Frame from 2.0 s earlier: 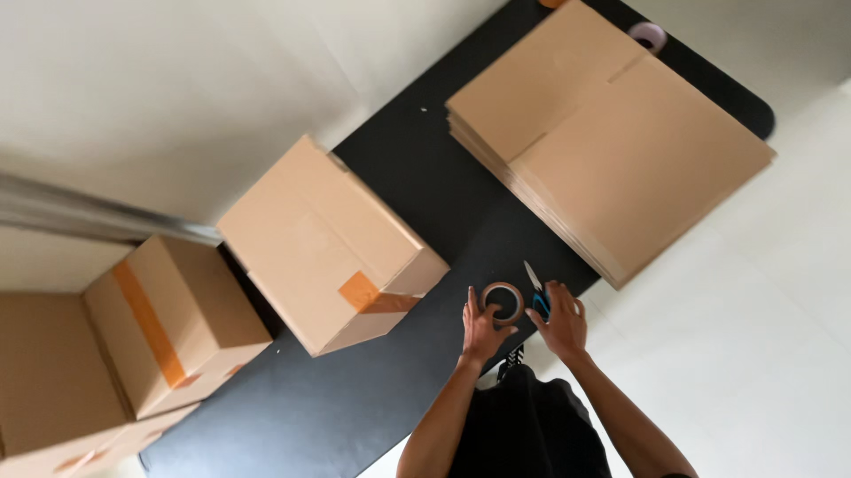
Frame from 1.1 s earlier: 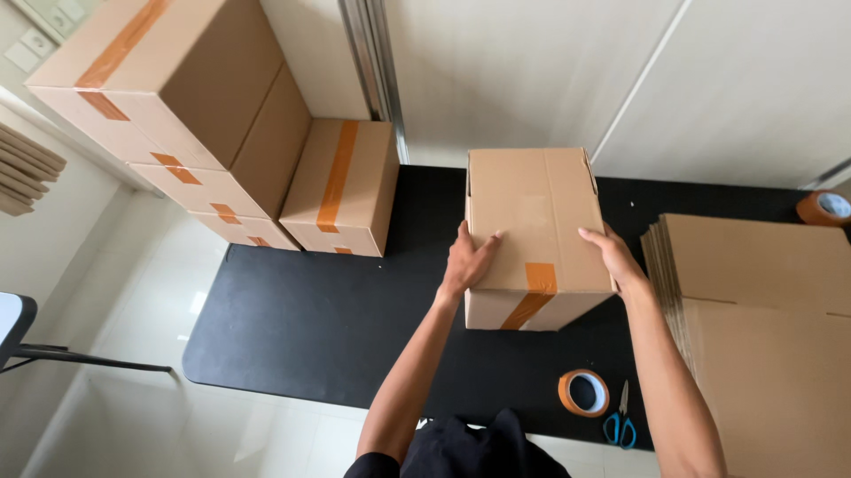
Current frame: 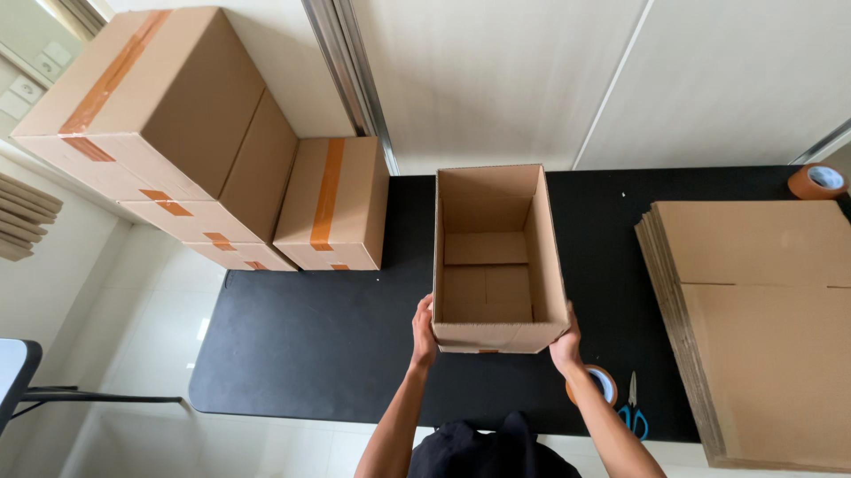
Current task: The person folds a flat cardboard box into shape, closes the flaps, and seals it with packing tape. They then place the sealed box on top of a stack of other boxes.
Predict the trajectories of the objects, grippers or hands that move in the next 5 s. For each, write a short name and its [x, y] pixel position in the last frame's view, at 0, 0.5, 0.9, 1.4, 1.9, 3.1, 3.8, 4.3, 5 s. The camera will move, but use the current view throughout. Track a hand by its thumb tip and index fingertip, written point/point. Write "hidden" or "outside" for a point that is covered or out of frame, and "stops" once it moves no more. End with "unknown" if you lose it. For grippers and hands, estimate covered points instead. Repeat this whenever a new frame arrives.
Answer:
cardboard box: [496, 260] [501, 270] [497, 265] [510, 274] [512, 263] [532, 298] [532, 298] [530, 275] [530, 275]
left hand: [431, 307]/[443, 292] [478, 311]/[462, 280] [463, 328]/[477, 331] [409, 276]/[430, 274] [466, 329]/[470, 334] [477, 364]/[492, 358] [479, 361]/[493, 352] [487, 336]/[496, 334] [476, 337]/[494, 337]
right hand: [570, 302]/[552, 294] [570, 244]/[552, 211] [571, 268]/[562, 261] [519, 333]/[518, 321] [560, 326]/[559, 331] [494, 294]/[535, 253] [479, 307]/[481, 269] [510, 284]/[517, 263] [511, 297]/[524, 283]

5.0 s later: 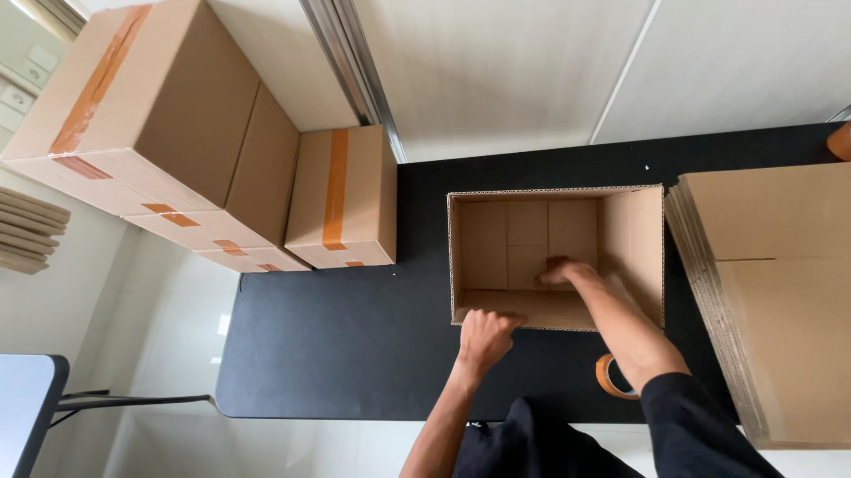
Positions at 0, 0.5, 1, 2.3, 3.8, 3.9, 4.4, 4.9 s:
cardboard box: [555, 259] [562, 262] [555, 246] [538, 233] [523, 239] [523, 242] [552, 235] [560, 236]
left hand: [502, 328]/[521, 326] [509, 330]/[522, 332] [504, 319]/[512, 315] [505, 324]/[502, 305] [499, 350]/[507, 285] [492, 340]/[494, 290] [493, 308]/[500, 276] [583, 362]/[559, 285]
right hand: [533, 280]/[545, 264] [512, 283]/[503, 255] [523, 260]/[523, 239] [530, 327]/[530, 303] [517, 354]/[527, 279] [526, 340]/[524, 285] [508, 323]/[529, 276] [636, 246]/[604, 212]

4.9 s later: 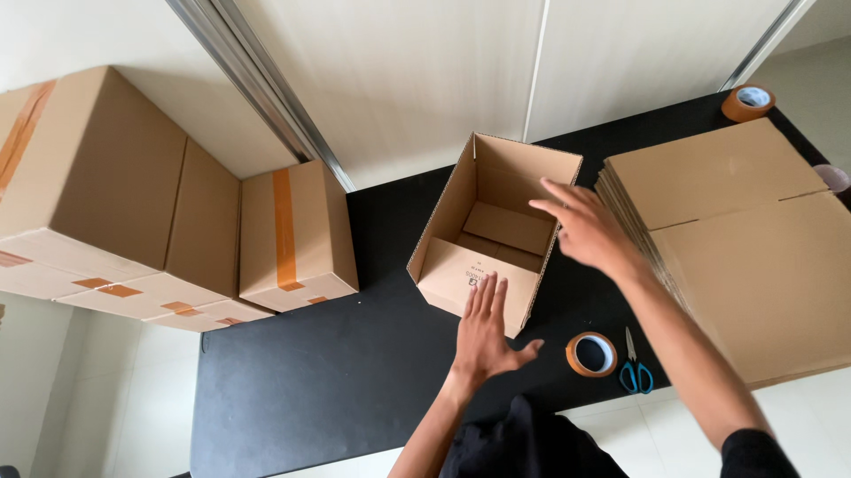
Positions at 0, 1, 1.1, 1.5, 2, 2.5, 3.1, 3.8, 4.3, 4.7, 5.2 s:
cardboard box: [496, 236] [492, 246] [491, 244] [491, 244] [489, 246] [468, 253] [469, 254] [475, 252] stops
left hand: [538, 350]/[506, 282] [437, 298]/[430, 276] [447, 297]/[439, 271] [506, 305]/[514, 280] [526, 326]/[529, 284] [442, 283]/[430, 270] [502, 328]/[491, 301] [501, 349]/[508, 326] [486, 339]/[486, 300] stops
right hand: [567, 233]/[532, 207] [510, 291]/[507, 277] [507, 290]/[504, 269] [596, 223]/[572, 209] [585, 236]/[571, 236] [487, 320]/[469, 313] [467, 225]/[462, 181] [475, 254]/[465, 224] [464, 243]/[473, 226] [474, 243]/[472, 223] [541, 203]/[511, 192]

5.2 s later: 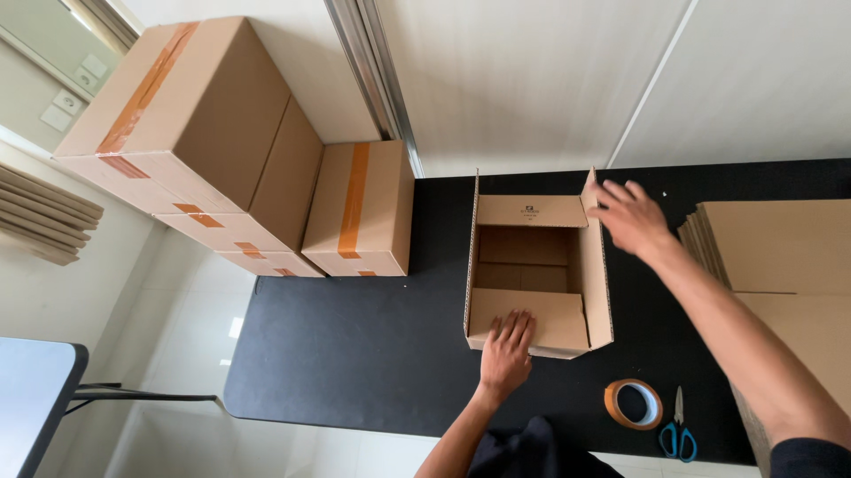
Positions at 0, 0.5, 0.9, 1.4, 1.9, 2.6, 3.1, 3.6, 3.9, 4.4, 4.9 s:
left hand: [525, 357]/[536, 317] [510, 355]/[505, 311] [507, 287]/[499, 281] [536, 345]/[510, 310] [531, 346]/[503, 307] [528, 342]/[506, 300] [526, 302]/[504, 254] [518, 288]/[497, 259] [540, 311]/[514, 280] [544, 312]/[530, 278] [515, 281]/[500, 252]
right hand: [620, 231]/[589, 213] [627, 281]/[613, 258] [574, 331]/[596, 323] [563, 324]/[582, 316] [565, 324]/[584, 297] [556, 297]/[579, 296] [575, 300]/[585, 274] [569, 291]/[571, 258] [567, 291]/[572, 260] [562, 294]/[583, 262] [482, 375]/[500, 316]

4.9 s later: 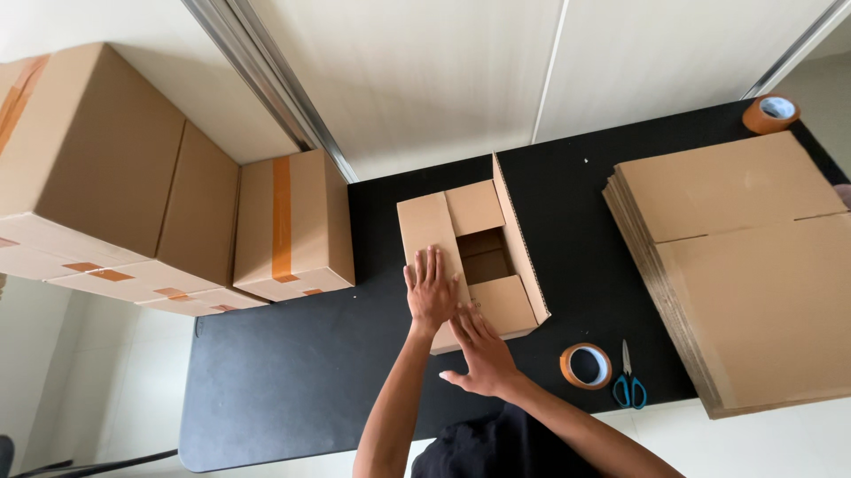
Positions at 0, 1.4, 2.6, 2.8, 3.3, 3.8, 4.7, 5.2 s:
cardboard box: [472, 259] [477, 264] [495, 267] [495, 268] [495, 268] stops
left hand: [458, 274]/[439, 247] [485, 322]/[459, 292] [478, 251]/[474, 245] [475, 271]/[464, 249] [488, 330]/[484, 256] [487, 330]/[483, 260] [487, 328]/[480, 260] [480, 330]/[441, 267]
right hand: [440, 373]/[448, 312] [498, 171]/[496, 151] [568, 267]/[592, 248] [565, 271]/[577, 246] [547, 331]/[552, 259] [550, 325]/[548, 250] [547, 324]/[549, 265] [542, 324]/[548, 273]

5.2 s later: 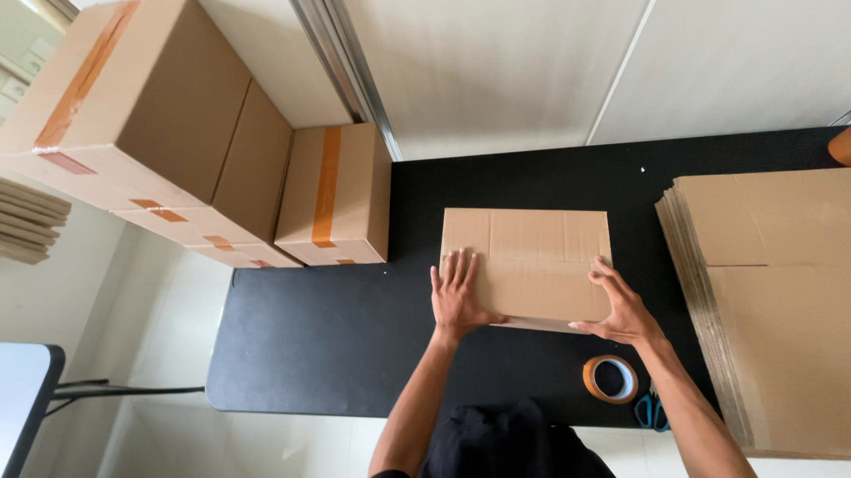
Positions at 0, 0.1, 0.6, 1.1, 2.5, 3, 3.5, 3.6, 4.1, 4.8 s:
cardboard box: [527, 268] [526, 270] [526, 271] [524, 272] [534, 273] [527, 284] [522, 303] [522, 303] [527, 295] [525, 296]
orange packing tape roll: [609, 378] [609, 378] [609, 378] [609, 378] [619, 381] [671, 282] [507, 242] [506, 244] [509, 233] [515, 230]
left hand: [507, 322]/[477, 254] [501, 323]/[470, 257] [486, 325]/[464, 259] [491, 327]/[459, 262] [576, 334]/[557, 269] [561, 353]/[551, 287] [556, 378]/[550, 311] [553, 377]/[547, 311] [497, 354]/[467, 303] [477, 310]/[428, 309]
right hand: [571, 328]/[586, 277] [571, 328]/[587, 277] [569, 329]/[587, 277] [567, 329]/[588, 280] [600, 394]/[606, 399] [664, 298]/[673, 288] [518, 262]/[516, 252] [517, 261]/[517, 252] [515, 253]/[516, 243] [521, 247]/[521, 237]

